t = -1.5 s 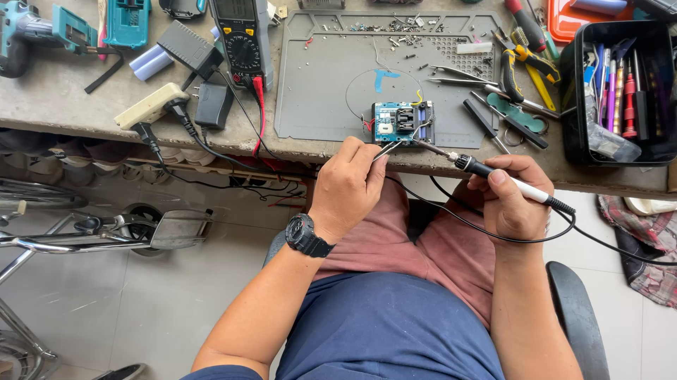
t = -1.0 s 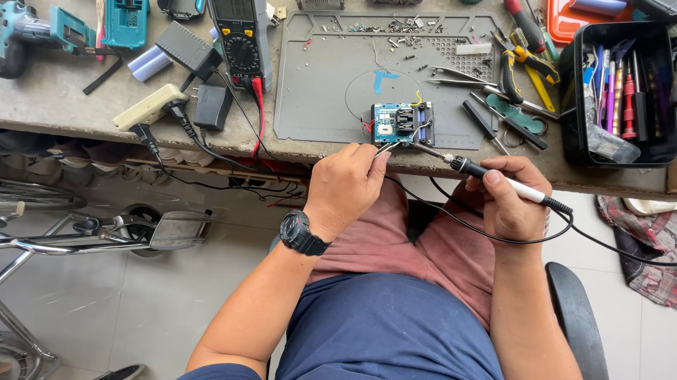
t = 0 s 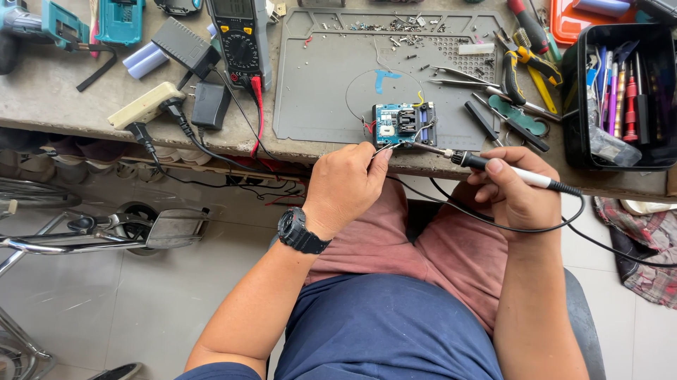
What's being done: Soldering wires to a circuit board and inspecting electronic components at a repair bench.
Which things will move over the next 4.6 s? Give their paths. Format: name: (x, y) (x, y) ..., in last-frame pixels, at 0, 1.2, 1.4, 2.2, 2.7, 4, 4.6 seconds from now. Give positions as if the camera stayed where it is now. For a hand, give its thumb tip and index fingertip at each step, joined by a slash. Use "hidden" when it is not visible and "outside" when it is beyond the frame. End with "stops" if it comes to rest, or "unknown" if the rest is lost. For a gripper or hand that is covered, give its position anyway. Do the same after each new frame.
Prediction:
black and white soldering iron: (484, 164) (490, 154) (490, 155) (500, 157) (502, 158) (496, 142) (495, 148)
left hand: (386, 153)/(362, 172) (388, 157)/(361, 171) (381, 160)/(371, 151) (384, 155)/(378, 151) (384, 155)/(379, 149) (376, 163)/(372, 161) (382, 150)/(376, 148)
right hand: (489, 163)/(485, 157) (495, 153)/(492, 147) (495, 153)/(492, 148) (510, 156)/(502, 149) (511, 158)/(502, 149) (506, 157)/(504, 127) (508, 162)/(501, 133)

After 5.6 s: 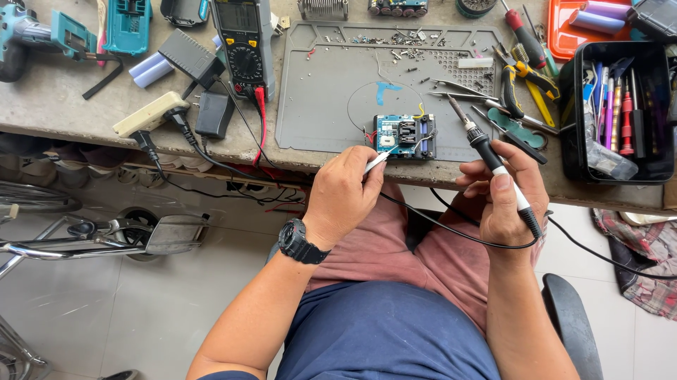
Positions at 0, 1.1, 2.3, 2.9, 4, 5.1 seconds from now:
black and white soldering iron: (492, 160) (486, 186) (485, 185) (512, 170) (485, 186) (496, 188)
right hand: (505, 174)/(499, 146) (492, 187)/(479, 174) (492, 184)/(480, 171) (528, 182)/(513, 156) (489, 185)/(475, 173) (506, 186)/(487, 174)

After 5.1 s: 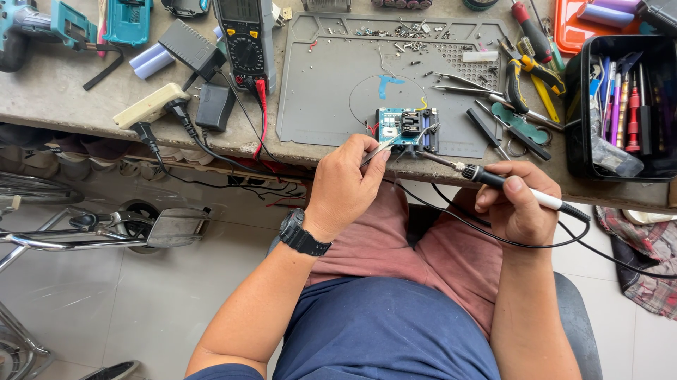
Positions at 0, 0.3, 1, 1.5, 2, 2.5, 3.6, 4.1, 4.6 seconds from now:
black and white soldering iron: (499, 183) (513, 170) (514, 172) (514, 171) (514, 171) (514, 170) (513, 170) (512, 171) (505, 152)
silver metal tweezers: (379, 150) (378, 150) (378, 151) (378, 150) (377, 152) (377, 153) (368, 154) (368, 155) (337, 133)
left hand: (383, 154)/(375, 156) (383, 154)/(375, 156) (383, 154)/(375, 157) (383, 154)/(375, 156) (383, 156)/(374, 157) (382, 156)/(374, 157) (374, 157)/(366, 158) (372, 160)/(364, 159) (343, 128)/(341, 134)
right hand: (510, 181)/(490, 169) (534, 176)/(513, 158) (531, 175)/(512, 158) (531, 175)/(512, 158) (531, 176)/(512, 157) (531, 174)/(511, 157) (530, 175)/(510, 156) (530, 175)/(511, 157) (488, 171)/(498, 147)

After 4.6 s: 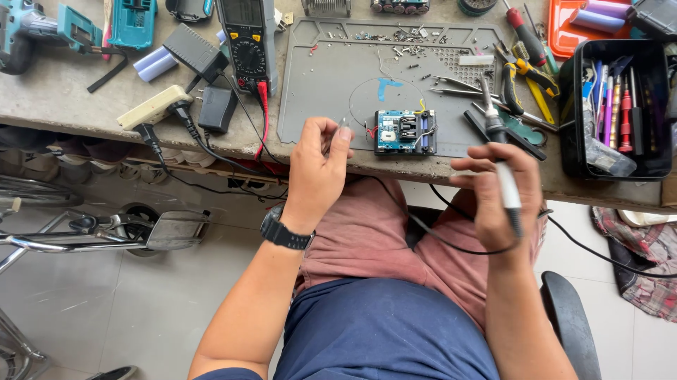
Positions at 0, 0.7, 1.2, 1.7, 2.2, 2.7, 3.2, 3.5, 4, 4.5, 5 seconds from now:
black and white soldering iron: (500, 153) (459, 125) (470, 126) (518, 151) (502, 167) (501, 168) (481, 173) (479, 168) stops
silver metal tweezers: (336, 135) (350, 114) (391, 147) (369, 146) (385, 143) (386, 139) stops
battery pack with blue circuit board: (405, 132) (404, 122) (411, 119) stops
left hand: (342, 130)/(340, 136) (356, 109)/(354, 114) (392, 154)/(393, 161) (374, 150)/(374, 147) (379, 150)/(384, 147) (373, 148)/(383, 140) (376, 145)/(383, 138) stops
right hand: (484, 171)/(493, 148) (442, 138)/(445, 121) (453, 141)/(457, 123) (525, 169)/(522, 140) (510, 173)/(503, 150) (509, 174)/(500, 152) (488, 172)/(478, 158) (486, 169)/(476, 155) (483, 168)/(475, 155) stops

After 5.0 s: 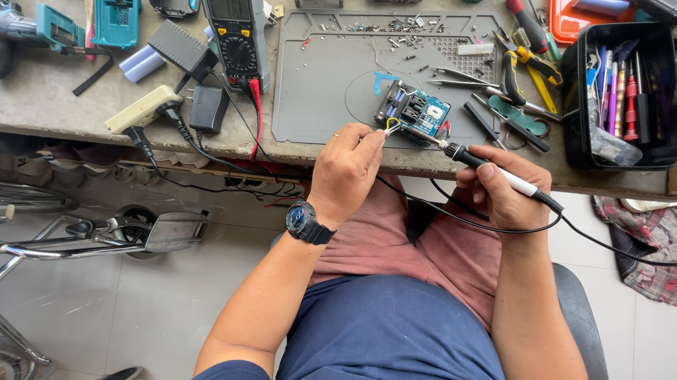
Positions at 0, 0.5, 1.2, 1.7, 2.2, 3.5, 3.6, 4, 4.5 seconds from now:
black and white soldering iron: (477, 164) (475, 166) (478, 162) (478, 160) (478, 160) (509, 172) (508, 175) stops
right hand: (481, 165)/(474, 149) (470, 172)/(470, 154) (478, 165)/(473, 147) (479, 160)/(473, 146) (480, 160)/(473, 146) (515, 180)/(506, 156) (514, 182)/(504, 161) (512, 179)/(501, 163) (510, 179)/(500, 163)

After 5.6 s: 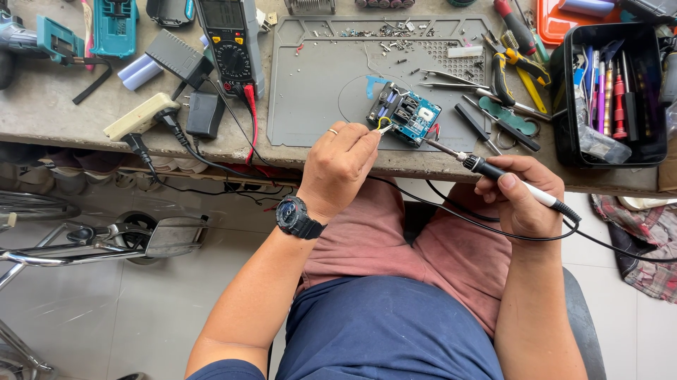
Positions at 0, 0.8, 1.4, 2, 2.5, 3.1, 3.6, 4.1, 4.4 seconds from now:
silver metal tweezers: (382, 131) (378, 136) (393, 148) (393, 146) (394, 146) (394, 146) stops
left hand: (369, 138)/(378, 133) (369, 142)/(372, 139) (387, 156)/(390, 154) (388, 153)/(390, 152) (389, 153)/(391, 152) (391, 150)/(393, 150) stops

